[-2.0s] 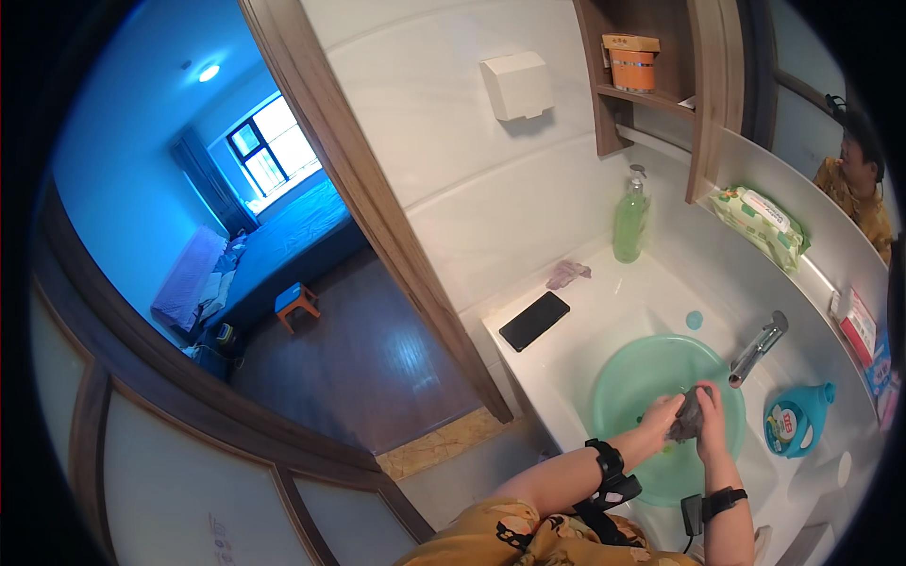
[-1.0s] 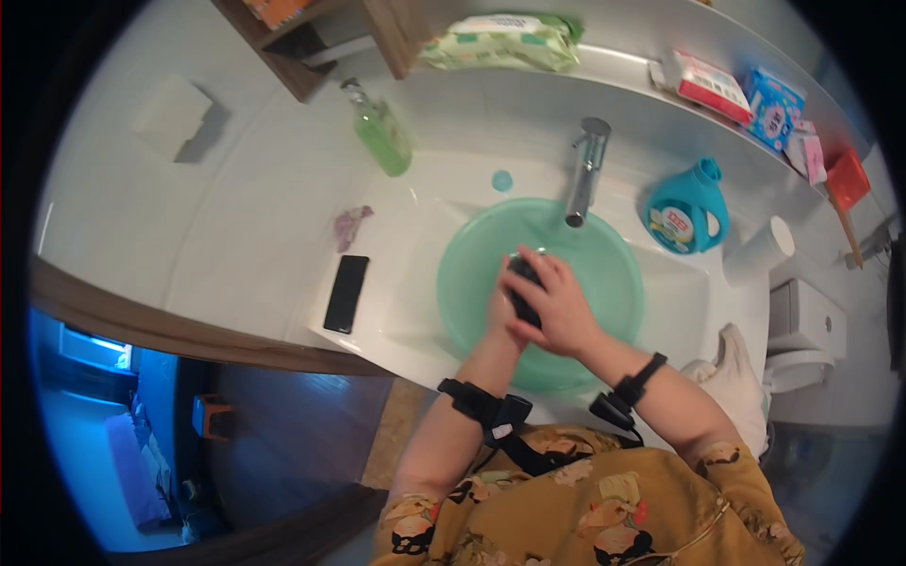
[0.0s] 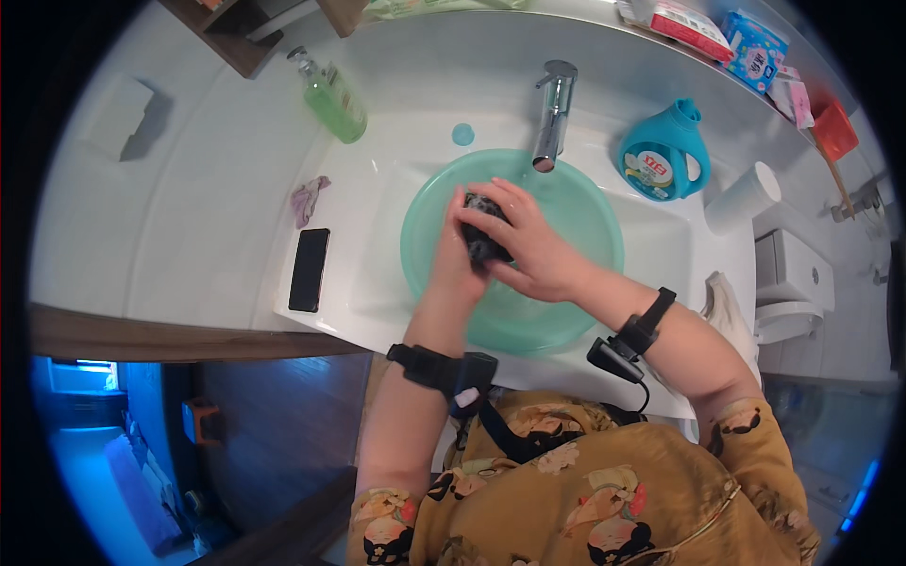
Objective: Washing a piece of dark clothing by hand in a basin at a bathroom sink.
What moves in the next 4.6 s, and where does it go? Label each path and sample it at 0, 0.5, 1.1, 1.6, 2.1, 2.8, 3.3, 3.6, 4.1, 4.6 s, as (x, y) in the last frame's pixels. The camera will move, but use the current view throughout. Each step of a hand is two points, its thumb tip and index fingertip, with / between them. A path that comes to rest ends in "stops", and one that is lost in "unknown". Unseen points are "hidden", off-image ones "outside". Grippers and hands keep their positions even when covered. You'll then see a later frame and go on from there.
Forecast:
dark grey garment: (484, 231) (512, 247) (501, 245) (512, 251) (508, 272) (508, 273) (512, 285) (520, 272) (533, 274) (521, 281)
left hand: (465, 196)/(490, 200) (506, 223)/(492, 222) (482, 248)/(476, 240) (476, 244)/(463, 247) (464, 252)/(455, 253) (478, 263)/(478, 265) (487, 267)/(481, 262) (486, 255)/(492, 259) (461, 249)/(462, 249) (476, 264)/(476, 264)
right hand: (487, 257)/(482, 200) (521, 209)/(507, 216) (516, 243)/(520, 227) (541, 243)/(550, 208) (574, 128)/(569, 139) (567, 135)/(548, 127) (540, 306)/(529, 288) (544, 267)/(536, 270) (566, 268)/(560, 248) (556, 303)/(539, 284)

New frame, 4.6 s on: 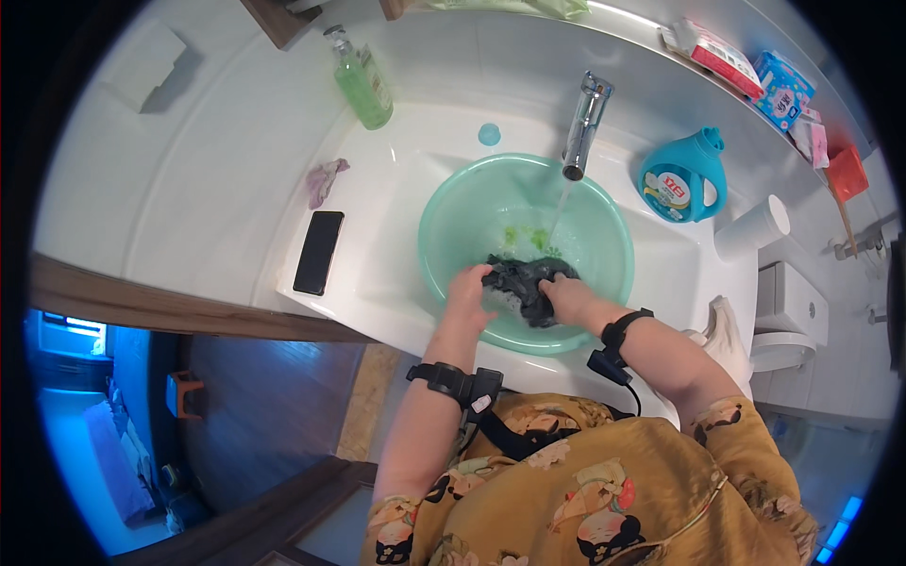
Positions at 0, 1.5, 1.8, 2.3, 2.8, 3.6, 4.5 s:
dark grey garment: (528, 286) (519, 273) (505, 286) (519, 269) (519, 232) (531, 271) (531, 270)
left hand: (487, 265)/(485, 266) (493, 249)/(462, 247) (484, 254)/(454, 253) (501, 239)/(535, 248) (500, 215)/(503, 216) (500, 253)/(478, 252) (474, 238)/(514, 234)
right hand: (559, 311)/(544, 291) (562, 274)/(573, 244) (526, 334)/(527, 289) (544, 275)/(526, 242) (509, 242)/(522, 202) (556, 267)/(571, 243) (556, 279)/(521, 237)

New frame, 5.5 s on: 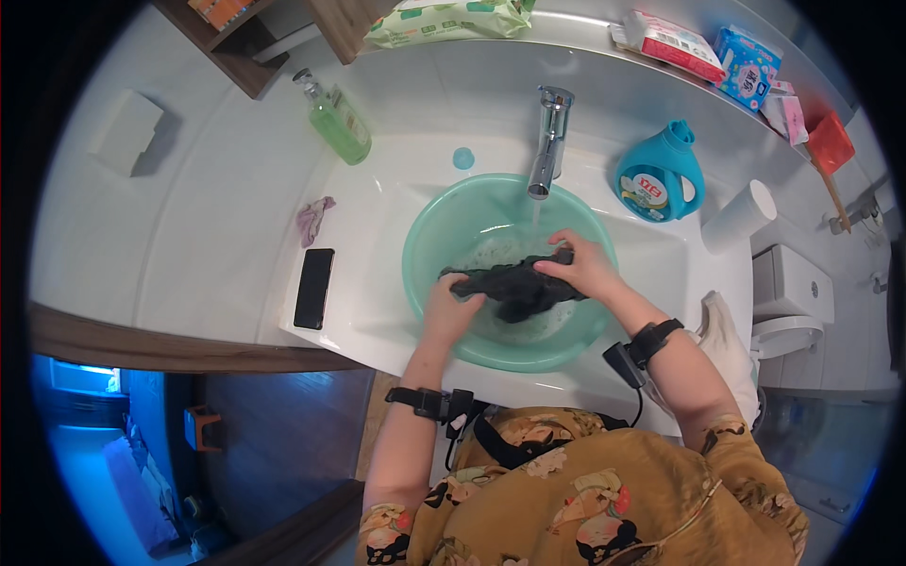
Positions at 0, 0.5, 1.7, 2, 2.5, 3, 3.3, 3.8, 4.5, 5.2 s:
dark grey garment: (517, 287) (510, 289) (485, 263) (500, 287) (515, 297) (507, 305) (502, 269) (512, 285) (524, 297) (491, 306)
left hand: (474, 287)/(464, 281) (477, 281)/(436, 261) (459, 252)/(483, 242) (491, 263)/(488, 262) (479, 278)/(452, 274) (481, 279)/(492, 289) (467, 247)/(502, 242) (507, 263)/(503, 260) (479, 273)/(459, 286) (453, 276)/(486, 278)
right hand: (539, 267)/(552, 245) (534, 280)/(537, 241) (481, 299)/(485, 257) (500, 267)/(506, 258) (556, 308)/(549, 276) (530, 311)/(510, 279) (510, 306)/(498, 260) (516, 264)/(516, 255) (556, 299)/(555, 253) (512, 314)/(487, 290)

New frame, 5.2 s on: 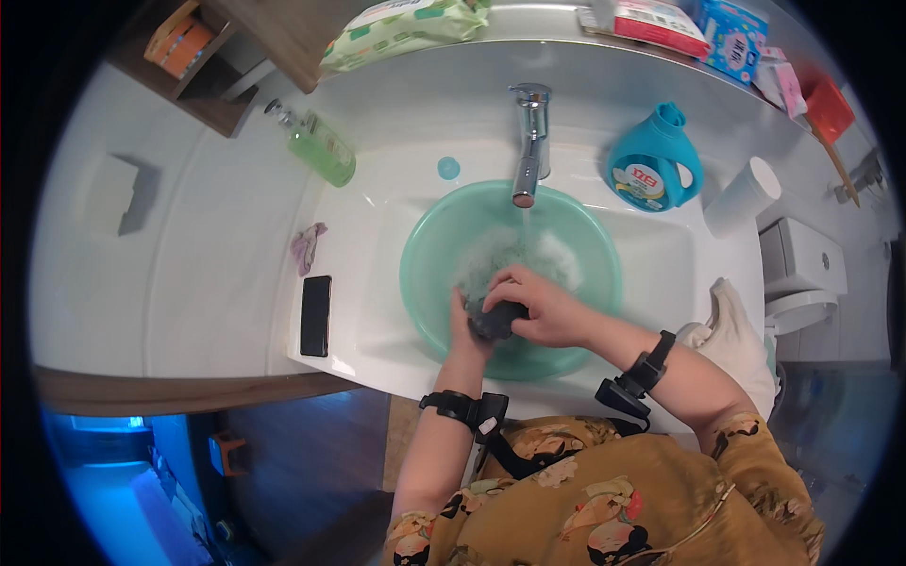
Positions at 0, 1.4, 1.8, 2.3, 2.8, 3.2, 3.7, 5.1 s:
dark grey garment: (495, 316) (489, 308) (475, 304) (534, 292) (501, 316) (485, 304) (539, 301) (522, 291)
left hand: (455, 287)/(490, 285) (444, 292)/(478, 283) (450, 285)/(478, 277) (467, 281)/(469, 288) (469, 291)/(487, 290) (464, 279)/(495, 281) (508, 276)/(506, 272) (479, 288)/(478, 280)
right hand: (516, 324)/(488, 303) (503, 325)/(472, 318) (474, 333)/(471, 312) (550, 270)/(558, 256) (517, 319)/(489, 312) (482, 343)/(473, 328) (548, 260)/(555, 255) (561, 291)/(563, 270)

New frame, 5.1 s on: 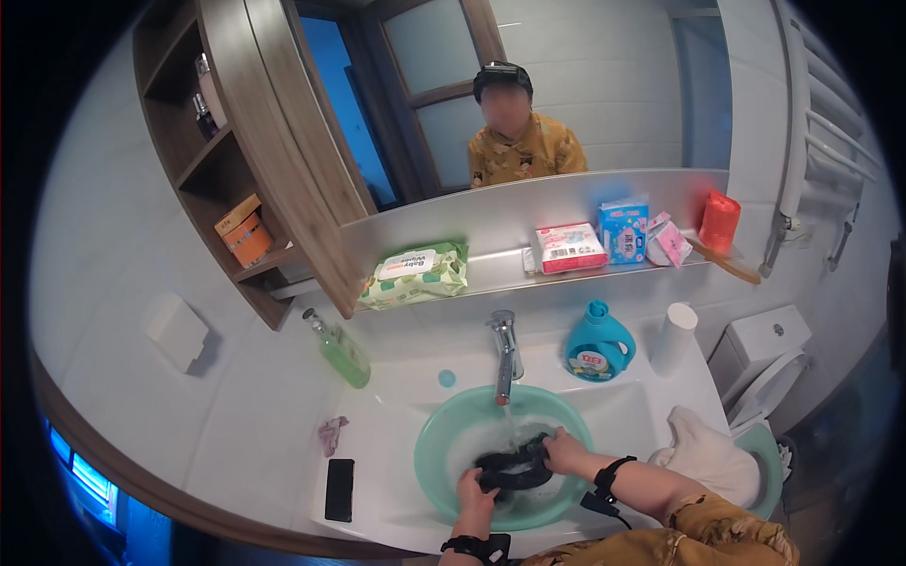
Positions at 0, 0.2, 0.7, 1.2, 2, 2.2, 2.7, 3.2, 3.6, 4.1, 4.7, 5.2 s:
dark grey garment: (514, 468) (514, 468) (499, 480) (488, 490) (495, 472) (497, 473) (485, 488) (520, 480) (499, 486) (488, 470) (515, 476) (509, 476)
left hand: (478, 471)/(476, 466) (480, 466)/(481, 464) (479, 466)/(501, 464) (473, 475)/(486, 472) (475, 473)/(486, 470) (477, 475)/(483, 474) (463, 479)/(486, 470) (488, 468)/(499, 465) (485, 474)/(507, 478) (467, 454)/(488, 449) (494, 463)/(480, 462) (484, 474)/(484, 481)
right hand: (547, 462)/(546, 445) (539, 492)/(528, 476) (512, 482)/(502, 468) (552, 468)/(537, 446) (514, 477)/(510, 452) (522, 485)/(514, 463) (492, 509)/(480, 491) (518, 456)/(523, 442) (511, 494)/(502, 474) (484, 496)/(478, 462) (509, 459)/(515, 447) (528, 493)/(517, 475)

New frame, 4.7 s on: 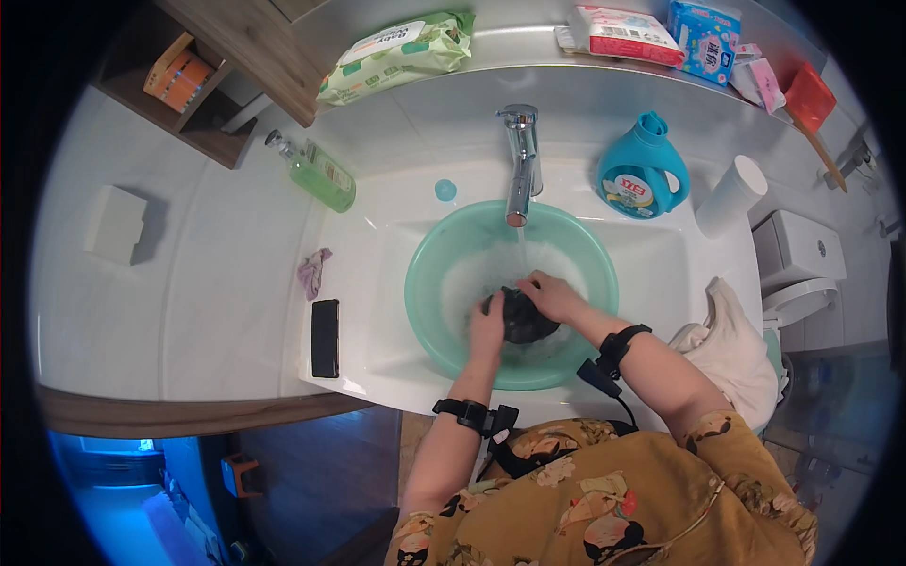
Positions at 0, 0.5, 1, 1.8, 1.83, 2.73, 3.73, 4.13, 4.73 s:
dark grey garment: (522, 316) (516, 315) (492, 303) (524, 302) (520, 304) (484, 301) (545, 310) (562, 316) (567, 322)
left hand: (499, 298)/(484, 295) (488, 310)/(487, 317) (463, 283)/(493, 272) (494, 295)/(464, 294) (493, 296)/(461, 295) (447, 284)/(486, 269) (479, 331)/(476, 301) (391, 320)/(366, 289) (349, 335)/(307, 319)
right hand: (518, 294)/(526, 279) (536, 338)/(525, 314) (487, 333)/(493, 285) (544, 311)/(556, 284) (544, 317)/(552, 286) (490, 354)/(478, 312) (538, 299)/(552, 283) (562, 305)/(575, 292) (568, 306)/(584, 297)

